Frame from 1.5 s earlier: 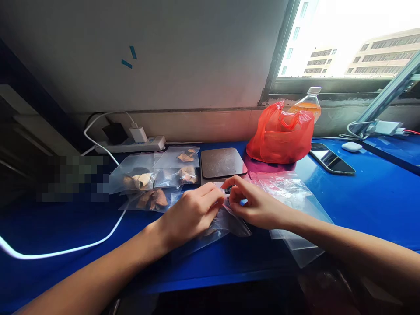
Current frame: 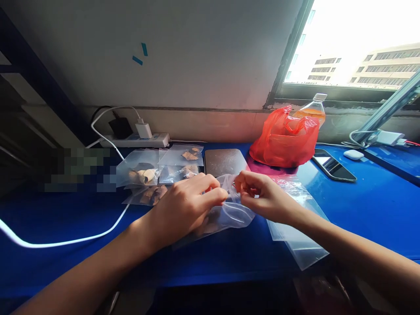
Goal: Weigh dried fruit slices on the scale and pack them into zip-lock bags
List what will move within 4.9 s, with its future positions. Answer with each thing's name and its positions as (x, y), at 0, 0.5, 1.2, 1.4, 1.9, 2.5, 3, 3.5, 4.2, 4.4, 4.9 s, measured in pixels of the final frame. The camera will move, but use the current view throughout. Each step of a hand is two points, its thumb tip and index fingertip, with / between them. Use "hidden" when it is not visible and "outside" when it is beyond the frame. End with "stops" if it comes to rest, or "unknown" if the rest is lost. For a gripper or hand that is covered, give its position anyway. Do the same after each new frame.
clear zip-lock bag with red seal: (222, 213) (231, 222) (263, 147) (275, 160) (324, 111) (371, 112) (294, 114) (302, 104) (274, 159) (244, 154) (231, 231)
left hand: (213, 198)/(222, 205) (238, 232)/(241, 208) (276, 154)/(263, 126) (234, 170)/(240, 120) (210, 182)/(216, 166) (212, 186)/(218, 172) (214, 189)/(220, 180) (209, 196)/(221, 185) (213, 182)/(223, 169) (207, 168)/(209, 176) (203, 188)/(199, 201)
right hand: (240, 202)/(240, 199) (236, 239)/(224, 192) (285, 165)/(250, 167) (307, 161)/(300, 154) (328, 127)/(365, 115) (362, 129)/(394, 116) (300, 114)/(308, 117) (304, 84)/(316, 85) (321, 139)/(329, 142) (282, 156)/(279, 162) (242, 173)/(256, 189)

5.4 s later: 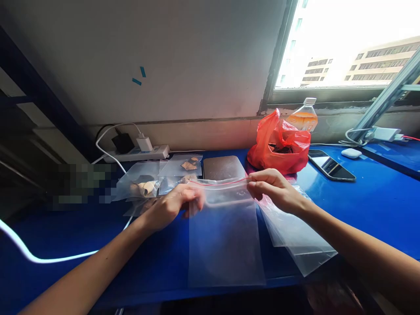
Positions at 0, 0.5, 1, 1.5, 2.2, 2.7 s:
clear zip-lock bag with red seal: (224, 233) (230, 237) (222, 254) (246, 271) (222, 259) hidden
left hand: (197, 190)/(197, 211) (201, 188)/(205, 211) (205, 201)/(194, 222) (222, 221)/(215, 235) (196, 211)/(180, 236) unknown
right hand: (245, 183)/(260, 198) (244, 189)/(261, 200) (236, 200)/(238, 200) (231, 223)/(237, 229) (244, 213)/(249, 221) (267, 170)/(265, 182)

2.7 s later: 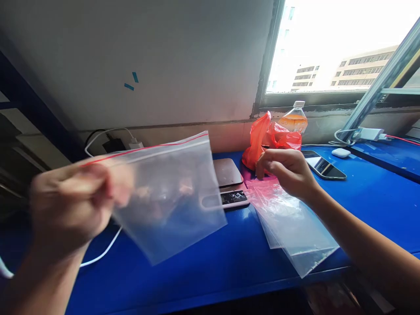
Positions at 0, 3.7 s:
right hand: (260, 170)/(258, 182) (230, 199)/(223, 193)

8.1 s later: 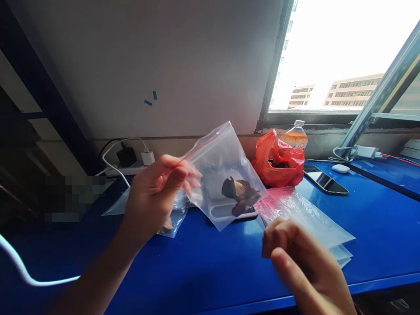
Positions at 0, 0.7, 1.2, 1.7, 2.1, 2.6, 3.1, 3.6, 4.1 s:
clear zip-lock bag with red seal: (223, 177) (332, 147) (298, 139) (329, 134) (262, 181) (202, 161) (207, 239) (241, 261) (250, 274)
left hand: (190, 167)/(193, 177) (228, 202)/(230, 190) (228, 214)/(235, 205) (228, 202)/(232, 190) (218, 184)/(217, 187) (185, 162)/(175, 171) (208, 186)/(203, 205) (227, 205)/(221, 225) (232, 225)/(220, 241)

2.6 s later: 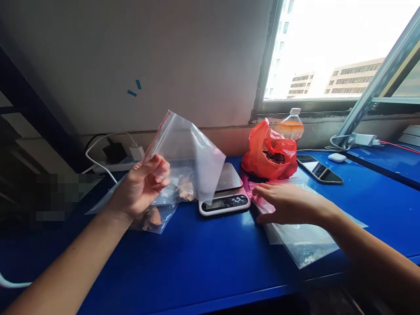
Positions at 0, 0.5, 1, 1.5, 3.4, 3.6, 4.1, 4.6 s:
clear zip-lock bag with red seal: (187, 156) (194, 236) (230, 257) (239, 269) (202, 208) (219, 234) (300, 170) (295, 210)
zip-lock bag of dried fruit slices: (178, 186) (178, 186) (178, 186) (178, 186) (178, 186) (178, 186) (176, 186) (169, 174)
left hand: (165, 158)/(157, 168) (193, 182)/(188, 203) (213, 202)/(207, 223) (219, 222)/(206, 239) (178, 175)/(184, 185) (197, 189)/(200, 193) (168, 171)/(164, 175) (158, 170)/(158, 158)
right hand: (259, 215)/(254, 198) (271, 175)/(271, 171) (246, 207)/(250, 216) (242, 228)/(236, 231) (254, 197)/(247, 201) (245, 192)/(245, 193) (325, 136)/(332, 156) (287, 164)/(292, 165)

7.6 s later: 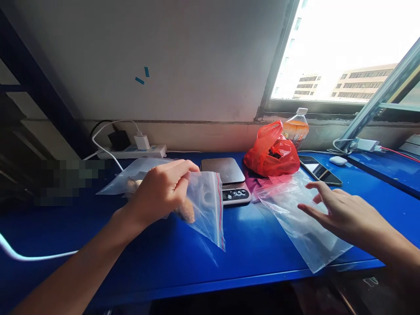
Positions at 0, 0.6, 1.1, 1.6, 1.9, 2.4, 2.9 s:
zip-lock bag of dried fruit slices: (197, 203) (198, 202) (198, 210) (201, 212) (205, 209) (210, 208) (209, 203)
stack of empty zip-lock bags: (305, 219) (299, 206) (308, 205) stops
left hand: (183, 176)/(196, 179) (186, 173)/(194, 180) (193, 176)/(200, 182) (198, 180)/(204, 186) (198, 182)/(203, 185) (209, 191)/(223, 183) (213, 203)/(222, 213)
right hand: (296, 202)/(304, 190) (304, 192)/(307, 183) (213, 207)/(214, 191) (221, 213)/(220, 187) (225, 216)/(223, 187) (227, 212)/(226, 181) (228, 216)/(227, 184)

